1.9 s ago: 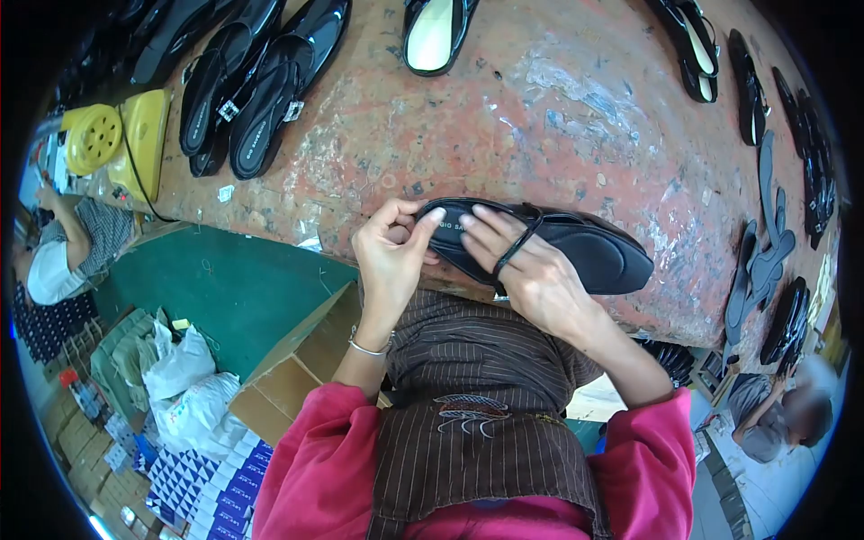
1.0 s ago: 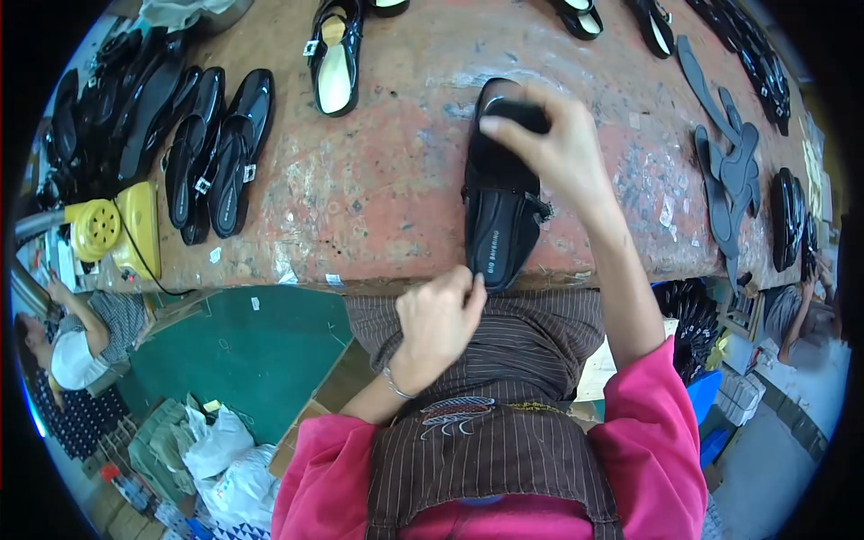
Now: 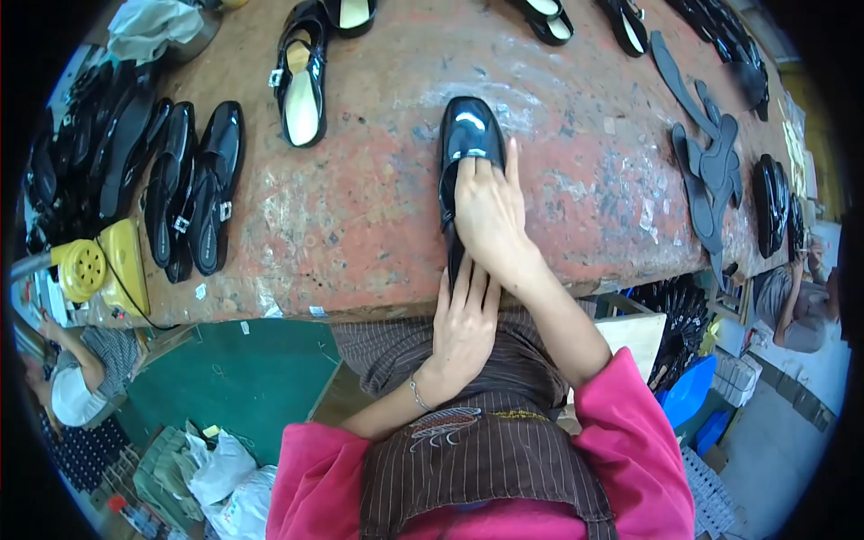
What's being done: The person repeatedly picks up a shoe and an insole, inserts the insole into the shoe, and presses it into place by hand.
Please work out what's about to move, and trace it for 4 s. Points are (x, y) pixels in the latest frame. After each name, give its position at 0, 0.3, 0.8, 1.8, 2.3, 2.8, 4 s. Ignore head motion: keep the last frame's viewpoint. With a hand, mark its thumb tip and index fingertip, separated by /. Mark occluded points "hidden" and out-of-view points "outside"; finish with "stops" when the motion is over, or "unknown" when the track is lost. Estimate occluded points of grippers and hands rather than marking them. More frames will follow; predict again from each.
black patent buckle shoe: (470, 182) (454, 183) (350, 167) (171, 195) stops
black patent buckle shoe: hidden outside outside outside (467, 265) (435, 273) (422, 274)
dark gray insole: (467, 209) (434, 202) (357, 189) (177, 212) stops
dark gray insole: hidden (722, 164) (722, 164) (735, 173) (616, 225) (469, 275) (438, 270)
left hand: (491, 305)/(489, 277) (491, 304)/(488, 276) (383, 277)/(368, 276) outside (380, 241)/(389, 220) (386, 295)/(339, 258) (351, 257)/(349, 261)
right hand: (471, 193)/(480, 150) (445, 181)/(448, 188) (687, 160)/(678, 148) (753, 162)/(749, 145) (630, 259)/(621, 219) (451, 300)/(435, 286) (409, 303)/(372, 287)

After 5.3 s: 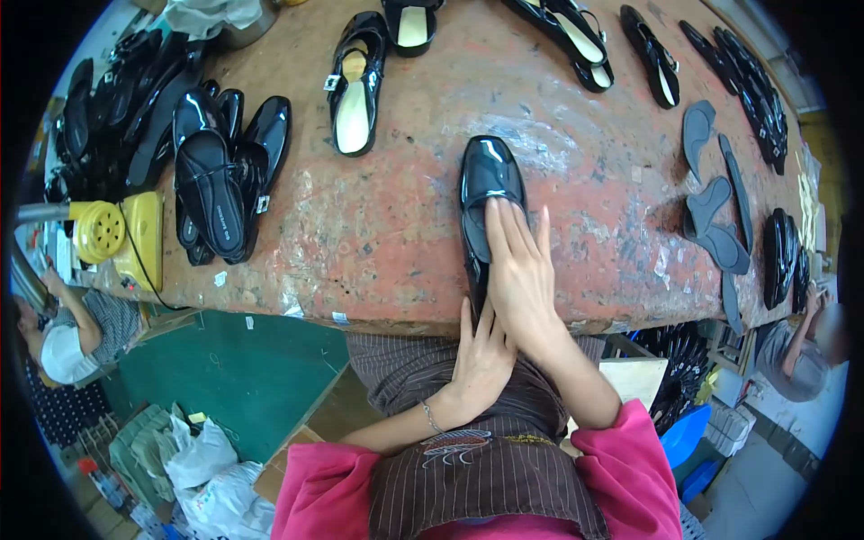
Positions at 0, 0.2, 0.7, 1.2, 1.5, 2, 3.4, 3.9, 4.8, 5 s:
black patent buckle shoe: (491, 223) (489, 224) (491, 223) (491, 218) (492, 191) (177, 139) (178, 170) stops
black patent buckle shoe: (567, 24) (567, 24) (567, 24) (567, 24) (567, 24) (567, 24) (478, 292) (450, 292) (437, 291) (435, 291)
dark gray insole: (489, 243) (486, 244) (488, 242) (484, 225) (481, 213) hidden hidden hidden hidden hidden
dark gray insole: (695, 139) (695, 139) (695, 139) (695, 139) (695, 139) (703, 139) (570, 307) (482, 292) (454, 291) (454, 292)
left hand: (508, 345)/(515, 309) (507, 342)/(516, 307) (506, 342)/(513, 311) (518, 336)/(516, 303) (490, 280)/(480, 280) (181, 167)/(165, 184) (445, 259)/(437, 248) (403, 309)/(360, 274) (383, 288)/(368, 280) (374, 280)/(367, 281)
right hand: (499, 251)/(499, 201) (493, 241)/(499, 192) (438, 263)/(493, 203) (439, 208)/(478, 225) (673, 181)/(669, 159) (696, 152)/(697, 141) (542, 331)/(539, 309) (464, 317)/(453, 307) (442, 316)/(423, 297) (436, 326)/(397, 303)

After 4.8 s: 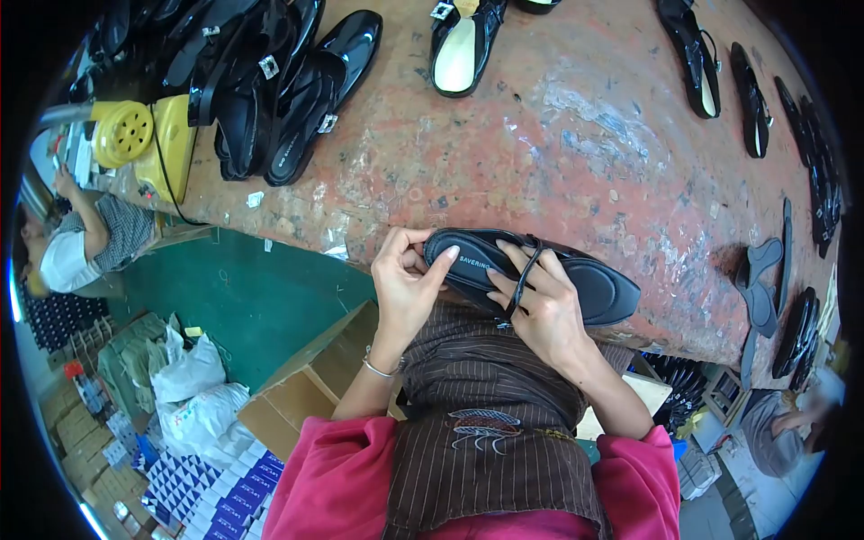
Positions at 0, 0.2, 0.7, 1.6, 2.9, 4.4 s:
black patent buckle shoe: (513, 270) (511, 269) (530, 278) (569, 194) (568, 197) (591, 185)
dark gray insole: (531, 274) (530, 276) (543, 281) hidden hidden (565, 203)
left hand: (451, 250)/(434, 237) (442, 239)/(433, 237) (439, 232)/(437, 238) (579, 309)/(583, 268) (573, 313)/(581, 278) (543, 254)/(534, 243)
right hand: (508, 297)/(496, 273) (500, 306)/(466, 272) (526, 315)/(510, 290) (587, 222)/(578, 176) (561, 184)/(573, 165) outside

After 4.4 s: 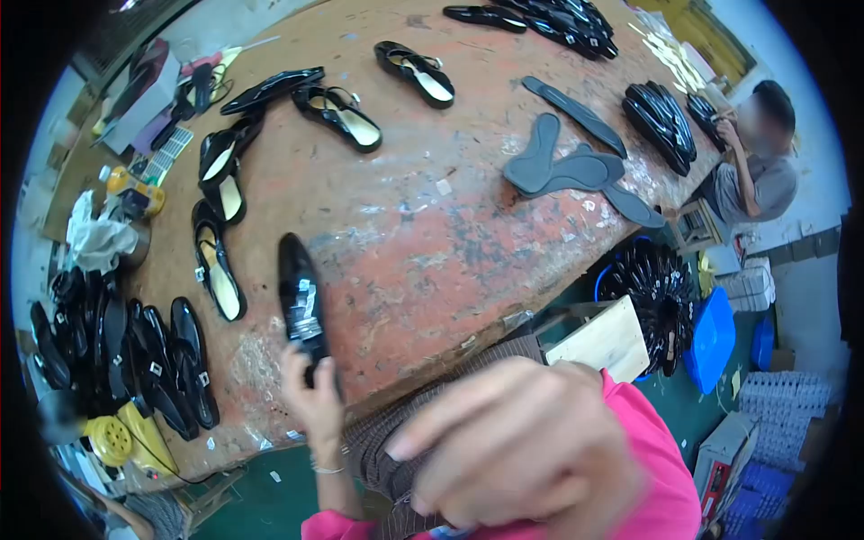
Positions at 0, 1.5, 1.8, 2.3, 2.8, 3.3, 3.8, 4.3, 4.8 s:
black patent buckle shoe: (302, 308) (133, 366) stops
black patent buckle shoe: (339, 117) (336, 118) (324, 220) (338, 373) (324, 386) (319, 385) (319, 385) (325, 387) (338, 338)
dark gray insole: (306, 328) (138, 377) stops
dark gray insole: (535, 154) (531, 148) (515, 206) (400, 343) (334, 374) (326, 379) (318, 383) (325, 382) (324, 348)
left hand: (323, 364)/(310, 364) (336, 129)/(316, 119) (281, 258)/(285, 237) (308, 397)/(281, 384) (320, 410)/(277, 405) (304, 404)/(286, 403) (293, 399)/(289, 405) (284, 398)/(287, 404) (377, 400)/(373, 412)
right hand: (489, 526)/(440, 537) (532, 139)/(530, 131) (552, 174)/(506, 172) (412, 363)/(390, 353) (343, 394)/(334, 393) (329, 400)/(317, 399) (335, 402)/(312, 396) (353, 400)/(329, 393) (320, 293)/(317, 271)

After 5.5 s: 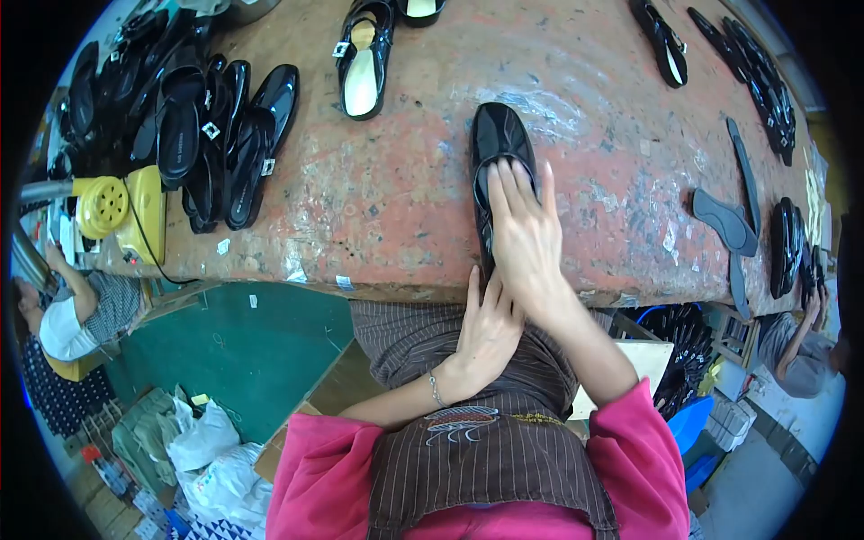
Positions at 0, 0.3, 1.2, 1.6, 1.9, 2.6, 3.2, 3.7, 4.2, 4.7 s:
black patent buckle shoe: (502, 192) (508, 189) (502, 178) (256, 42) (161, 112) (169, 89) (167, 115) stops
black patent buckle shoe: (660, 40) (660, 40) (660, 40) (660, 40) (660, 40) (665, 30) (620, 61) stops
dark gray insole: (502, 213) (508, 207) hidden hidden hidden hidden (164, 132) stops
dark gray insole: (724, 221) (724, 221) (724, 221) (724, 221) (718, 222) (658, 54) (671, 149) (663, 171) (661, 211) (657, 287)
left hand: (522, 312)/(518, 281) (515, 318)/(521, 285) (533, 306)/(522, 261) (285, 145)/(278, 84) (171, 159)/(158, 143) (176, 113)/(157, 106) outside outside (499, 35)/(479, 20) (506, 12)/(502, 9)
right hand: (502, 216)/(499, 177) (502, 230)/(509, 175) (454, 176)/(490, 159) (725, 241)/(728, 225) (715, 238)/(728, 201) (664, 63)/(666, 57) (675, 163)/(666, 135) (668, 183)/(657, 153) (694, 206)/(661, 177) (694, 279)/(666, 246)

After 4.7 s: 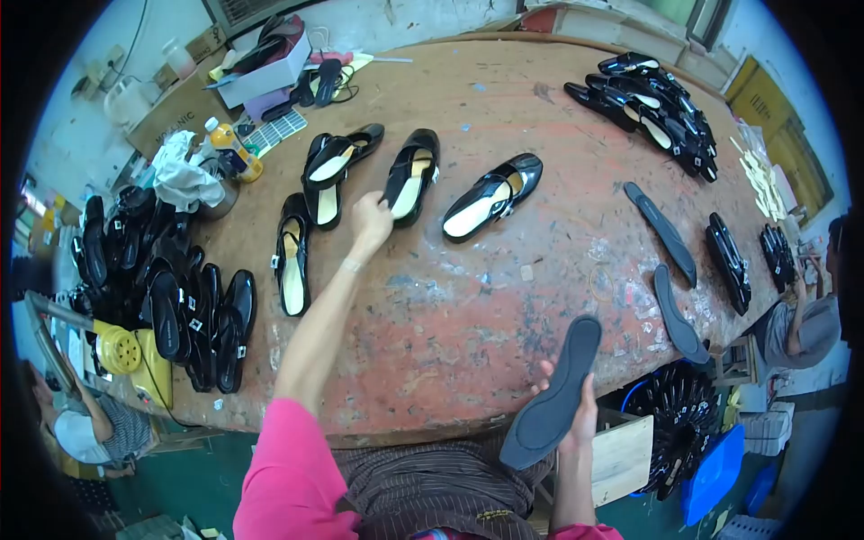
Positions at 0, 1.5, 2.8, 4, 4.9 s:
black patent buckle shoe: (410, 177) (332, 398) (405, 374) (379, 374) (385, 347)
dark gray insole: (556, 394) (371, 399) (404, 362) (394, 368) (401, 365)
left hand: (383, 201)/(382, 196) (324, 405)/(316, 398) (417, 448)/(406, 445) (434, 451)/(421, 413) (431, 439)/(425, 409)
right hand: (595, 372)/(559, 355) (357, 416)/(350, 406) (442, 362)/(450, 326) (383, 341)/(389, 303) (400, 354)/(401, 325)

